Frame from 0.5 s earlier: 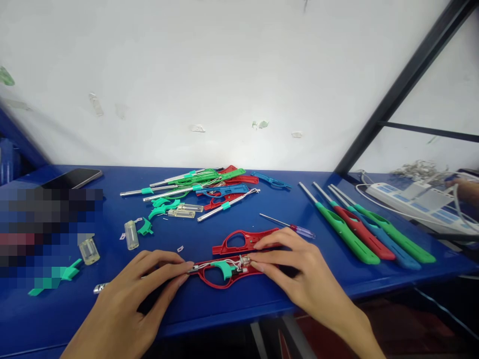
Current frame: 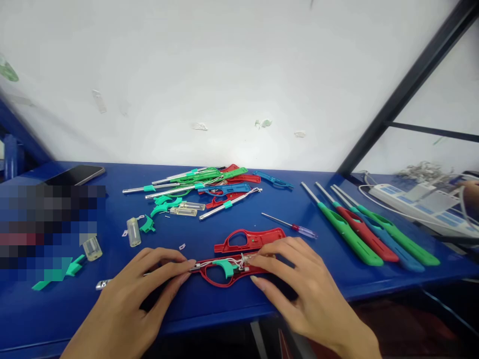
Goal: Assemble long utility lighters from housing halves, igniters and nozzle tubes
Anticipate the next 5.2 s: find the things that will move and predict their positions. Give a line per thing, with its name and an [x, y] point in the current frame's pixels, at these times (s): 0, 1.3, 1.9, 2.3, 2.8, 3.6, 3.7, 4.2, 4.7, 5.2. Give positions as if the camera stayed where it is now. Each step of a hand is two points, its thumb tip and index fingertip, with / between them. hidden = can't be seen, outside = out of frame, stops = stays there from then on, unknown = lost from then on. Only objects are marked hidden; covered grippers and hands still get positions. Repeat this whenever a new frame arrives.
red lighter body with metal nozzle: [226, 266] [216, 271] [216, 271] [219, 269] [219, 269] [215, 272] [215, 272] [215, 272] [217, 272] [222, 272]
red housing cover half: [252, 238] [251, 255] [255, 248] [248, 258] [248, 261] [209, 214] [210, 217] [221, 233] [242, 259] [248, 268]
left hand: [192, 274]/[197, 266] [190, 260]/[203, 233] [197, 247]/[220, 243] [192, 260]/[208, 249] [196, 262]/[211, 254] [156, 237]/[164, 225] [156, 239]/[166, 226] [165, 245]/[177, 234] [180, 257]/[197, 248] [197, 267]/[207, 260]
right hand: [257, 275]/[248, 265] [276, 248]/[262, 237] [286, 231]/[274, 258] [271, 263]/[261, 239] [273, 270]/[262, 245] [245, 287]/[232, 266] [244, 286]/[231, 266] [249, 278]/[227, 265] [276, 276]/[268, 255] [264, 271]/[258, 257]

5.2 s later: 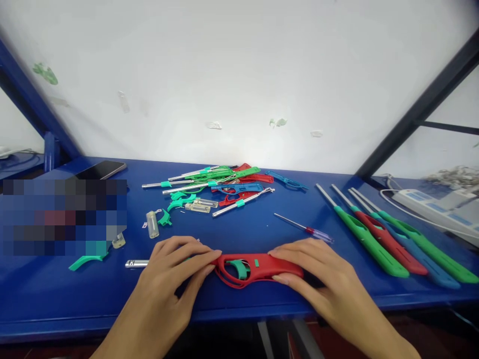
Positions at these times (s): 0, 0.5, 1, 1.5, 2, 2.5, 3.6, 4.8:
red lighter body with metal nozzle: [236, 268] [235, 269] [235, 269] [237, 269] [241, 266] [239, 272] [233, 277] [235, 280]
red housing cover half: [262, 266] [259, 269] [258, 269] [259, 268] [258, 265] [255, 271] [253, 280] [255, 285]
left hand: [213, 261]/[222, 256] [212, 261]/[221, 256] [210, 262]/[220, 259] [208, 258]/[222, 259] [222, 269]/[240, 253] [226, 267]/[237, 249] [215, 270]/[226, 272] [205, 268]/[234, 271]
right hand: [279, 271]/[272, 256] [275, 276]/[269, 260] [272, 275]/[267, 262] [274, 272]/[266, 253] [265, 277]/[257, 261] [271, 282]/[257, 266] [269, 290]/[261, 273] [272, 303]/[263, 278]

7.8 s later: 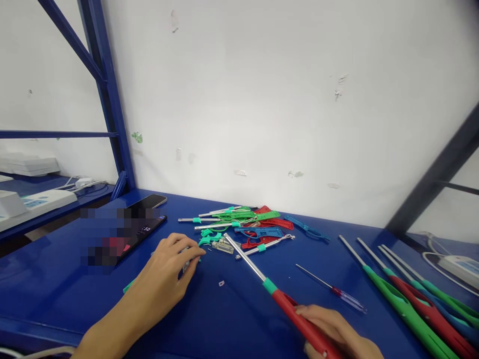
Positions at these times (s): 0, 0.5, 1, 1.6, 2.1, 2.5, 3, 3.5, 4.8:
red lighter body with metal nozzle: hidden hidden [289, 305] [284, 295] stops
red housing cover half: hidden hidden [311, 321] [308, 306] stops
screwdriver with purple handle: [335, 290] [335, 290] [335, 290] [336, 284] [344, 286] [353, 289] [343, 322] [336, 320] [454, 338]
tiny screw: hidden hidden hidden hidden [247, 271] [261, 272] [281, 274] [277, 273] [343, 286]
left hand: [195, 254]/[205, 255] [204, 264]/[217, 269] [209, 249]/[207, 244] [207, 237]/[206, 238] [259, 266]/[250, 272] [289, 277]/[278, 297] [288, 273]/[279, 272] [284, 266]/[278, 272] [343, 279]/[340, 292]

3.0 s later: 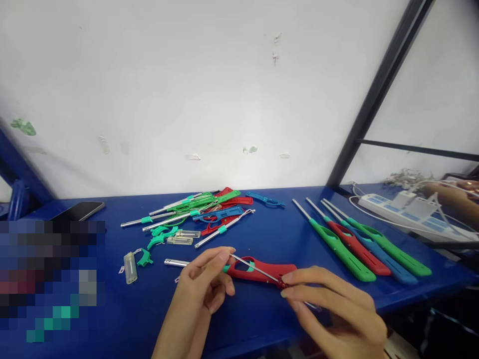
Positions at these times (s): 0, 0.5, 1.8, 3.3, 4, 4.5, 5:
red lighter body with metal nozzle: [241, 269] [241, 269] [241, 269] [238, 268] [235, 270] [236, 270] [228, 271]
red housing cover half: [263, 272] [263, 272] [263, 272] [278, 267] [290, 274] [290, 274] [284, 272]
screwdriver with purple handle: [281, 282] [276, 281] [355, 266] [358, 260] [327, 249] [318, 247] [319, 244]
tiny screw: [231, 254] [229, 254] [283, 248] hidden hidden hidden hidden
left hand: [235, 252]/[232, 252] [231, 247]/[234, 251] [281, 242]/[283, 253] [293, 268]/[304, 276] [284, 266]/[299, 275] [287, 272]/[299, 268] [280, 278]/[288, 264]
right hand: [296, 289]/[285, 299] [291, 288]/[281, 296] [369, 263]/[382, 269] [333, 256]/[380, 227] [310, 251]/[321, 222] [305, 246]/[316, 214] [316, 248]/[310, 225]

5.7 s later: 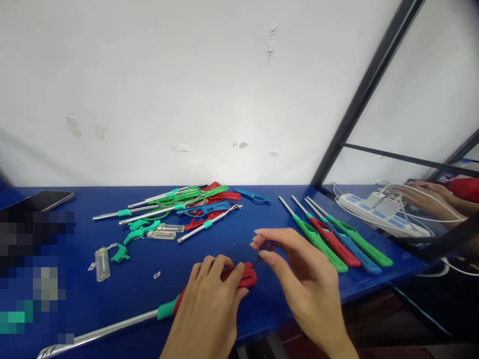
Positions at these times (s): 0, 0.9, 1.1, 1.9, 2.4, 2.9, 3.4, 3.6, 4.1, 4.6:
screwdriver with purple handle: [266, 250] [261, 247] [258, 246] [254, 248] [253, 246] [255, 251] [249, 254] [251, 253] [258, 250] [255, 249]
right hand: [265, 249]/[256, 235] [268, 229]/[256, 219] [264, 236]/[250, 218] [260, 237]/[252, 229] [261, 239]/[248, 225] [263, 239]/[257, 234] [261, 247]/[248, 245] [263, 246]/[249, 241] [259, 241]/[255, 241] [264, 240]/[248, 235]

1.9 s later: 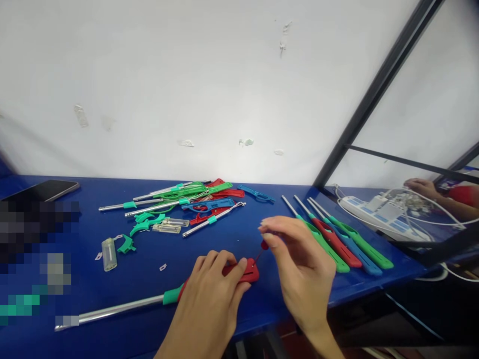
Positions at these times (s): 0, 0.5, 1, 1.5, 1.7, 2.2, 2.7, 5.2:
right hand: [267, 234]/[261, 226] [269, 236]/[257, 221] [271, 237]/[265, 231] [269, 244]/[257, 241] [271, 243]/[259, 237] [267, 238]/[264, 238] [272, 238]/[257, 232] unknown

